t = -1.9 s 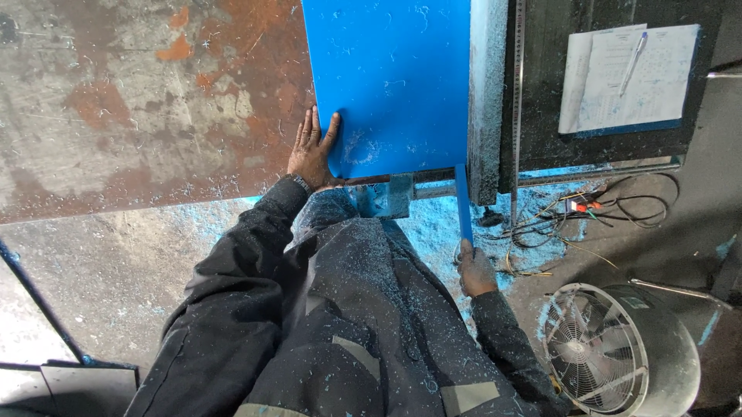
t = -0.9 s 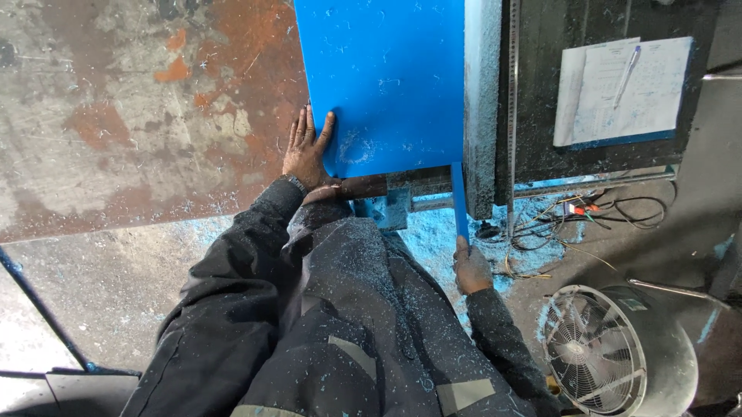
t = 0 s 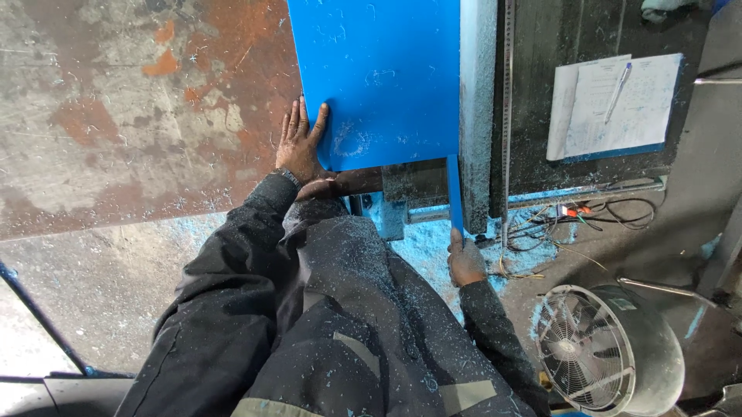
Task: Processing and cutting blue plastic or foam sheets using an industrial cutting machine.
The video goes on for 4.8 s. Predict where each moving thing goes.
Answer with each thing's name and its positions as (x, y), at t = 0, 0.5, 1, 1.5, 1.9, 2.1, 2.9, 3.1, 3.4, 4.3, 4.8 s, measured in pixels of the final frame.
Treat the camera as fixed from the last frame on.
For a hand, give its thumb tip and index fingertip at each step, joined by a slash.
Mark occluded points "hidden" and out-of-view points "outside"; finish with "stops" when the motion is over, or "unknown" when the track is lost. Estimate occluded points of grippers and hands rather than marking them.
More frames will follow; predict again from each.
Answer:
blue plastic sheet: (379, 79) (378, 65) (374, 48) (378, 40) (374, 22) (372, 9) outside outside outside outside hidden
blue push stick: (454, 202) (456, 186) (454, 169) (454, 144) (452, 117) (450, 101) (450, 76) (450, 64) (450, 54) (447, 1) outside
rusty metal sliding table: (148, 111) (140, 95) (135, 75) (143, 61) (143, 40) (141, 29) (139, 4) outside outside outside (150, 20)
left hand: (341, 175)/(324, 105) (343, 163)/(325, 90) (341, 138)/(326, 74) (339, 120)/(322, 46) (336, 99)/(315, 15) (336, 92)/outside (331, 65)/outside (328, 56)/outside (324, 43)/outside outside unknown
right hand: (454, 232)/(450, 250) (455, 217)/(451, 238) (453, 199)/(450, 222) (453, 174)/(452, 200) (451, 147)/(448, 176) (448, 132)/(446, 161) (447, 107)/(448, 135) (446, 96)/(444, 131) (447, 88)/(446, 124) (442, 38)/(442, 80) outside/(448, 4)

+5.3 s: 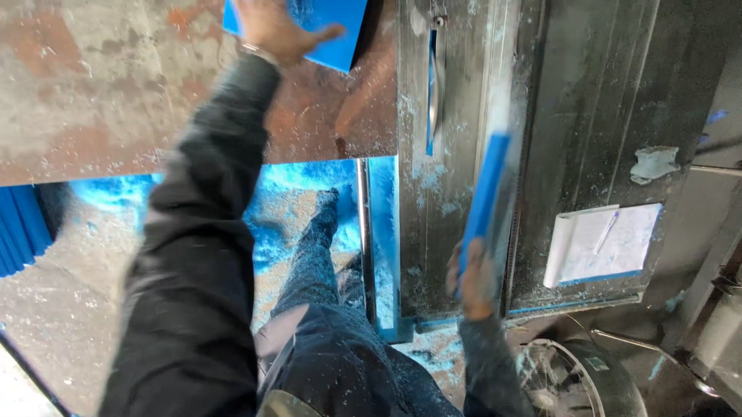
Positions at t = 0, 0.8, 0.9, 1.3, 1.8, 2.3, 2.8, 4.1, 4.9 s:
blue plastic sheet: hidden (293, 80) (301, 87) (322, 111) (332, 158) (367, 255) (376, 325) (430, 287) (425, 293)
blue push stick: (483, 199) (370, 246) (362, 232) (338, 138) (377, 223) (468, 312) (468, 383) (501, 364) (448, 390)
right hand: (481, 243)/(459, 252) (367, 286)/(378, 277) (357, 270)/(365, 258) (332, 173)/(360, 150) (382, 261)/(393, 254) (421, 341)/(430, 350) (427, 406)/(434, 409) (456, 378)/(474, 363) outside/(440, 415)

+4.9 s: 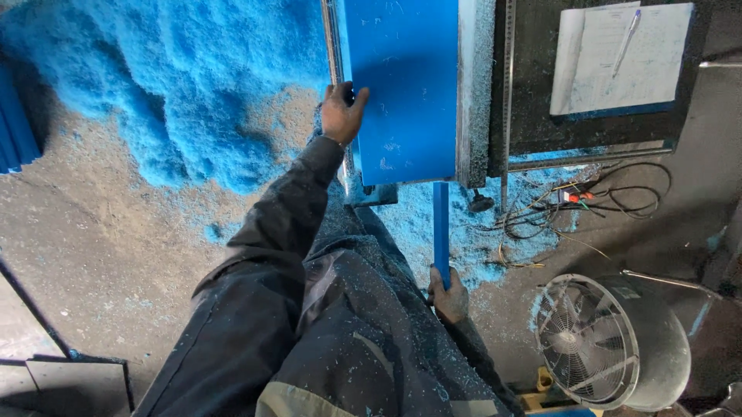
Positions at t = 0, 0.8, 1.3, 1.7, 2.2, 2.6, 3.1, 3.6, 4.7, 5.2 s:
blue plastic sheet: (403, 87) (407, 103) (404, 97) (400, 95) (400, 93) (399, 86) (403, 87) (404, 86) (405, 72) (405, 66)
blue push stick: (442, 235) (446, 230) (443, 232) (440, 231) (439, 225) (440, 228) (442, 225) (445, 223) (446, 202) (447, 181)
left hand: (364, 92)/(347, 87) (383, 197)/(363, 128) (377, 200)/(362, 135) (377, 199)/(365, 137) (373, 111)/(350, 99) (374, 114)/(352, 100) (375, 115)/(348, 94) (377, 193)/(357, 135) (374, 171)/(355, 113) (374, 163)/(354, 103)
right hand: (431, 273)/(434, 270) (452, 261)/(441, 275) (448, 266)/(437, 279) (444, 266)/(438, 279) (444, 260)/(436, 275) (445, 262)/(436, 277) (446, 257)/(436, 273) (448, 255)/(436, 270) (446, 235)/(438, 253) (450, 210)/(441, 229)

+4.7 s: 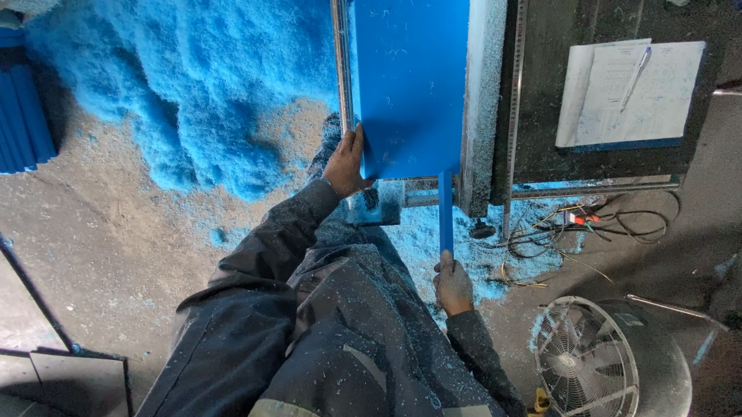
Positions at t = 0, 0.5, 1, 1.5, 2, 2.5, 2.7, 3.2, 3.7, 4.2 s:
blue plastic sheet: (410, 86) (411, 80) (411, 78) (407, 78) (407, 66) (411, 52) (407, 46) (405, 27) (403, 13) outside
blue push stick: (446, 219) (448, 199) (453, 209) (454, 195) (453, 188) (456, 169) (452, 159) (452, 134) (447, 117) (448, 92)
left hand: (375, 183)/(358, 125) (375, 176)/(357, 115) (375, 166)/(355, 107) (371, 161)/(354, 99) (371, 155)/(353, 90) (372, 137)/(352, 65) (372, 131)/(350, 59) (368, 106)/(354, 45) (367, 88)/(356, 26) (359, 63)/outside
right hand: (444, 254)/(436, 270) (450, 229)/(439, 247) (454, 245)/(446, 262) (454, 232)/(445, 250) (453, 223)/(446, 242) (455, 201)/(449, 224) (453, 194)/(447, 217) (450, 168)/(448, 198) (448, 149)/(443, 178) (450, 122)/(443, 154)

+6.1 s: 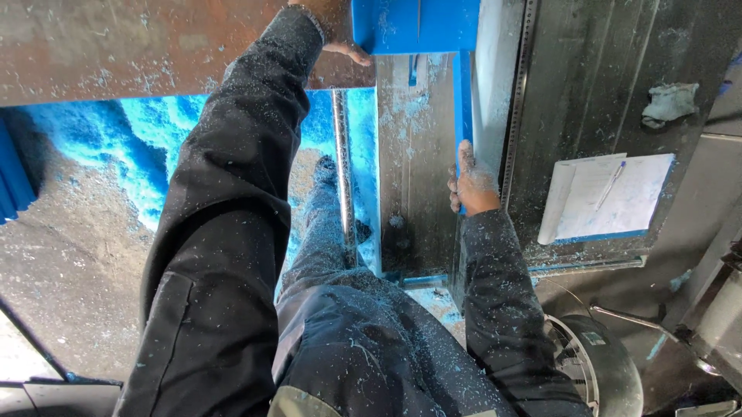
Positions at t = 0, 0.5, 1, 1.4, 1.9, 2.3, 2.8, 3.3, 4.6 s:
blue plastic sheet: (394, 25) (359, 68) (328, 106) (305, 134) (367, 236) (436, 271) (446, 273) (446, 279) (447, 272)
blue push stick: (464, 114) (483, 37) (493, 214) (445, 272) (469, 317) (478, 362) (479, 375) (453, 365) (451, 344)
right hand: (463, 141)/(454, 173) (488, 53)/(478, 96) (488, 247)/(469, 259) (445, 310)/(431, 317) (467, 356)/(449, 353) (476, 395)/(459, 388) (477, 406)/(461, 399) (458, 396)/(452, 398) (452, 377)/(447, 377)

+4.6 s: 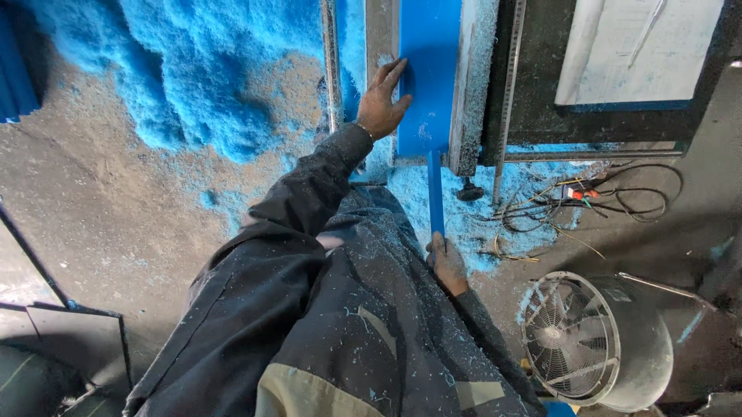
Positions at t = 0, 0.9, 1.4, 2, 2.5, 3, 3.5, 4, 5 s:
blue plastic sheet: (427, 72) (423, 55) (421, 41) (423, 38) (424, 39) (426, 26) (425, 17) (423, 4) outside
blue push stick: (436, 199) (430, 187) (428, 182) (429, 179) (429, 171) (430, 159) (430, 146) (429, 136) (397, 75)
left hand: (407, 97)/(403, 58) (430, 107)/(438, 40) (426, 107)/(436, 32) (423, 93)/(437, 29) (422, 69)/(439, 18) (410, 96)/(394, 69) (399, 92)/(389, 73) (365, 117)/(355, 106) outside
right hand: (434, 236)/(430, 249) (429, 224)/(424, 239) (425, 219)/(423, 237) (426, 214)/(423, 234) (425, 206)/(422, 228) (425, 195)/(419, 214) (423, 182)/(418, 203) (422, 174)/(418, 195) (392, 109)/(386, 143)

